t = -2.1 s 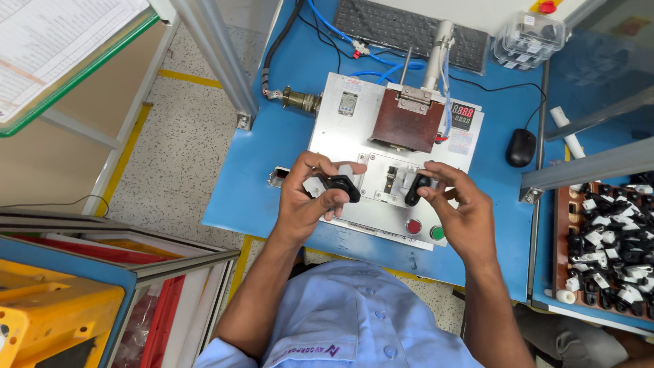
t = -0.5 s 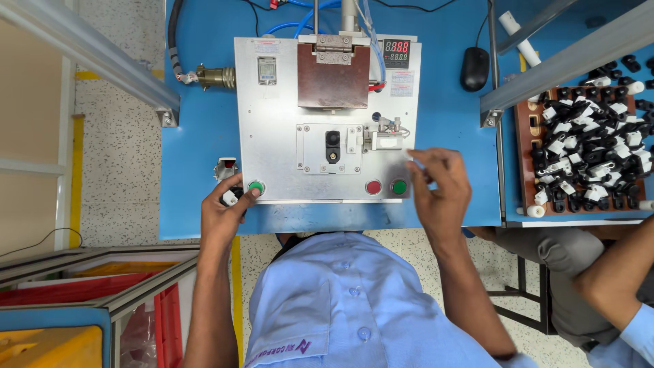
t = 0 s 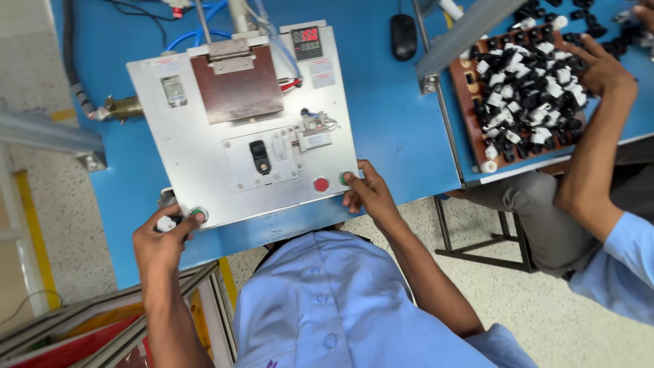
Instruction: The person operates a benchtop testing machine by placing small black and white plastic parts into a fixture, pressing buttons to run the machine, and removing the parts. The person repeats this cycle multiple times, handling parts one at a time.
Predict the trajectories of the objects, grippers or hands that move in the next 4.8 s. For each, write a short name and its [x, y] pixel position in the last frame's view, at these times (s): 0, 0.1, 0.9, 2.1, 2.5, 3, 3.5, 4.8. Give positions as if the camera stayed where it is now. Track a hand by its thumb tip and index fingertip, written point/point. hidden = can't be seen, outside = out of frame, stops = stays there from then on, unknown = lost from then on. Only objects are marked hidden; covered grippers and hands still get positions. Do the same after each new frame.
black and white plastic part: [168, 223] [171, 219] hidden [188, 224] [219, 186] hidden hidden [191, 206]
black and white plastic part: [260, 156] [260, 156] [256, 149] [272, 161] [272, 161] [269, 150] [268, 152] [275, 146]
black and white plastic part: hidden hidden [488, 100] [378, 174] [376, 169] stops
left hand: [202, 218]/[187, 208] [203, 213]/[183, 205] [247, 143]/[242, 127] [217, 216]/[204, 209] [232, 181]/[221, 174] [251, 142]/[249, 120] [259, 148]/[249, 130] [213, 207]/[192, 201]
right hand: [349, 174]/[346, 170] [351, 172]/[346, 167] [475, 110]/[487, 98] [356, 185]/[363, 163] [357, 183]/[364, 163] [355, 172]/[367, 160] [354, 173]/[363, 158] [352, 170]/[361, 163]

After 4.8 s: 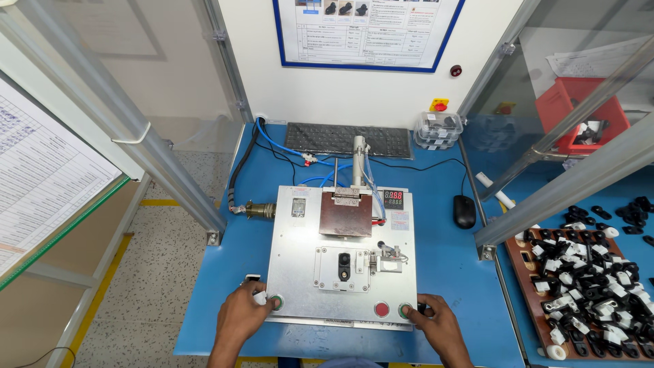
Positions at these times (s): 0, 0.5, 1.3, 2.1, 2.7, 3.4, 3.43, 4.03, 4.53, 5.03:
black and white plastic part: [261, 297] [258, 298] [263, 297] [250, 302] [239, 306] [222, 330] [218, 338] outside hidden hidden
black and white plastic part: [344, 267] [344, 267] [344, 267] [344, 262] [266, 302] [258, 299] [256, 303] outside hidden hidden
black and white plastic part: [425, 309] [424, 308] [432, 312] [368, 259] [350, 265] [351, 259] [351, 259] [373, 248] [343, 264] [355, 260]
left hand: [278, 304]/[261, 293] [279, 303]/[266, 294] [281, 296]/[267, 285] [352, 261]/[340, 247] [266, 293]/[257, 283] [261, 315]/[247, 304] [257, 319]/[242, 309] outside [169, 342]/[155, 333] [288, 299]/[280, 275]
right hand: [403, 307]/[410, 304] [404, 309]/[412, 303] [428, 304]/[429, 295] [372, 261]/[369, 243] [351, 265]/[366, 255] [353, 259]/[366, 254] [353, 258]/[366, 253] [375, 252]/[392, 247] [371, 289]/[360, 274] [414, 301]/[408, 302]

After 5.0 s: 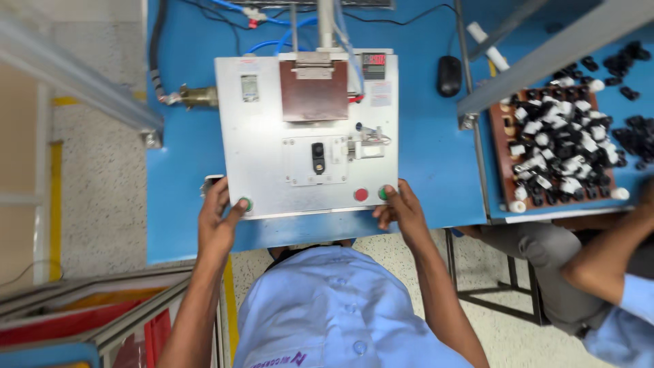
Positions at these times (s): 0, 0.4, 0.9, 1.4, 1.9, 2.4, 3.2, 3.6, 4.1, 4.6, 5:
black and white plastic part: [318, 157] [318, 157] [318, 157] [299, 154] [303, 164] [299, 163] [306, 157] [306, 157] [307, 155] [305, 151] [308, 171]
black and white plastic part: hidden hidden hidden [502, 90] [483, 142] [422, 173] [394, 185] [394, 184] [391, 190] [391, 187] [419, 163]
left hand: [244, 203]/[229, 177] [236, 201]/[222, 178] [303, 162]/[295, 138] [303, 149]/[284, 138] [301, 152]/[288, 139] [287, 172]/[291, 163] [233, 211]/[216, 196] [230, 207]/[213, 190] [303, 170]/[291, 145] [307, 173]/[299, 150] [299, 205]/[277, 187]
right hand: [387, 186]/[380, 187] [384, 182]/[378, 178] [463, 135]/[459, 133] [499, 94]/[509, 92] [488, 149]/[489, 132] [429, 176]/[427, 160] [373, 195]/[383, 179] [374, 197]/[382, 176] [360, 197]/[379, 175] [365, 190]/[394, 169] [416, 172]/[420, 149]

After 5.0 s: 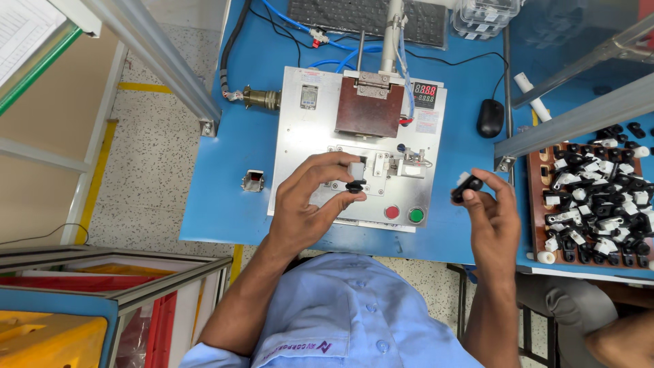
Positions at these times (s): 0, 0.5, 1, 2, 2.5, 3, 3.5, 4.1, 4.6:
black and white plastic part: [356, 178] [274, 177] [266, 200] [254, 198] [250, 195] hidden hidden hidden hidden
black and white plastic part: [466, 187] [368, 168] [364, 170] [360, 159] [364, 161] [364, 161] [352, 157] [350, 161] [351, 167]
black and white plastic part: hidden hidden hidden hidden hidden hidden hidden [572, 162] [526, 177]
left hand: [358, 199]/[346, 178] [254, 178]/[266, 159] [287, 200]/[277, 182] [286, 196]/[283, 186] [285, 197]/[278, 181] [276, 196]/[268, 182] [369, 149]/[368, 142] [363, 157]/[352, 142] [359, 160]/[349, 143]
right hand: [463, 194]/[471, 173] [370, 169]/[370, 149] [368, 169]/[380, 163] [369, 191]/[361, 168] [420, 207]/[413, 200] [418, 207]/[412, 197] [543, 165]/[565, 162] [552, 175]/[569, 166] [530, 178]/[533, 163]

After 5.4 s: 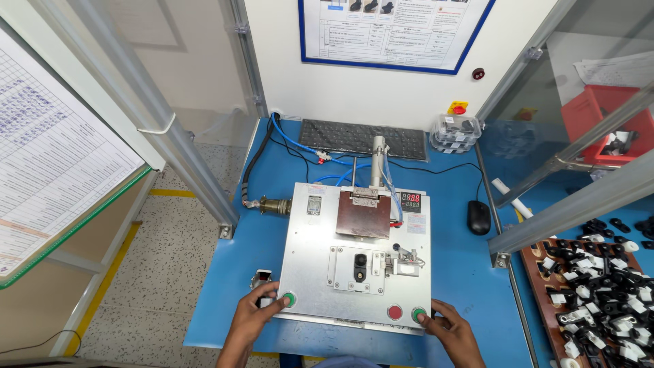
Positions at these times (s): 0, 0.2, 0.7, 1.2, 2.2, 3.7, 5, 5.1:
black and white plastic part: [435, 315] [437, 316] [437, 313] [451, 308] [484, 297] [369, 264] [368, 258] [368, 258]
left hand: [289, 301]/[282, 289] [291, 303]/[284, 293] [304, 289]/[291, 269] [369, 269]/[355, 255] [351, 283]/[340, 266] [296, 289]/[291, 260] [292, 287]/[291, 278] [290, 289]/[289, 279]
right hand: [423, 316]/[425, 304] [419, 317]/[424, 308] [415, 311]/[423, 296] [392, 309]/[431, 287] [483, 295]/[487, 282] [368, 261]/[376, 250] [424, 299]/[437, 285] [425, 300]/[438, 287]

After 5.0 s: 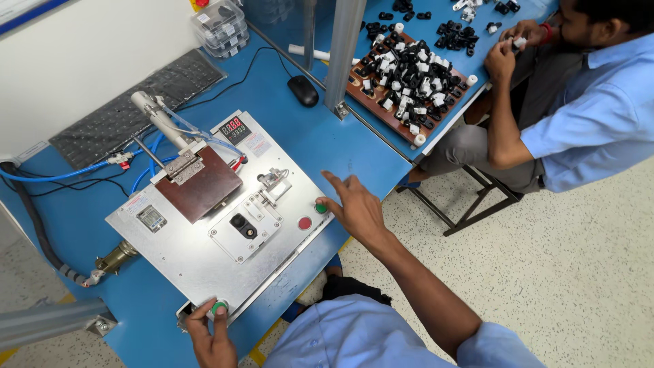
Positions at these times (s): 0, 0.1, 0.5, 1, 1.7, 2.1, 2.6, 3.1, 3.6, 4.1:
black and white plastic part: [243, 226] [243, 226] [243, 226] [243, 226] [237, 237] stops
black and white plastic part: hidden hidden hidden hidden [365, 81] [356, 118] [341, 176] [329, 193] [336, 204] [353, 188]
left hand: [220, 308]/[212, 303] [223, 310]/[214, 303] [219, 313]/[216, 306] [214, 267]/[201, 264] [229, 229]/[214, 227] [233, 231]/[215, 231] [235, 268]/[203, 265] [228, 317]/[199, 315] [225, 326]/[198, 320] [223, 310]/[186, 300]
right hand: [315, 206]/[314, 186] [318, 204]/[320, 184] [320, 201]/[313, 200] [350, 140]/[347, 135] [365, 88]/[368, 82] [356, 108]/[357, 105] [337, 171]/[331, 171] [323, 203]/[317, 192] [325, 219]/[322, 199] [351, 188]/[346, 174]

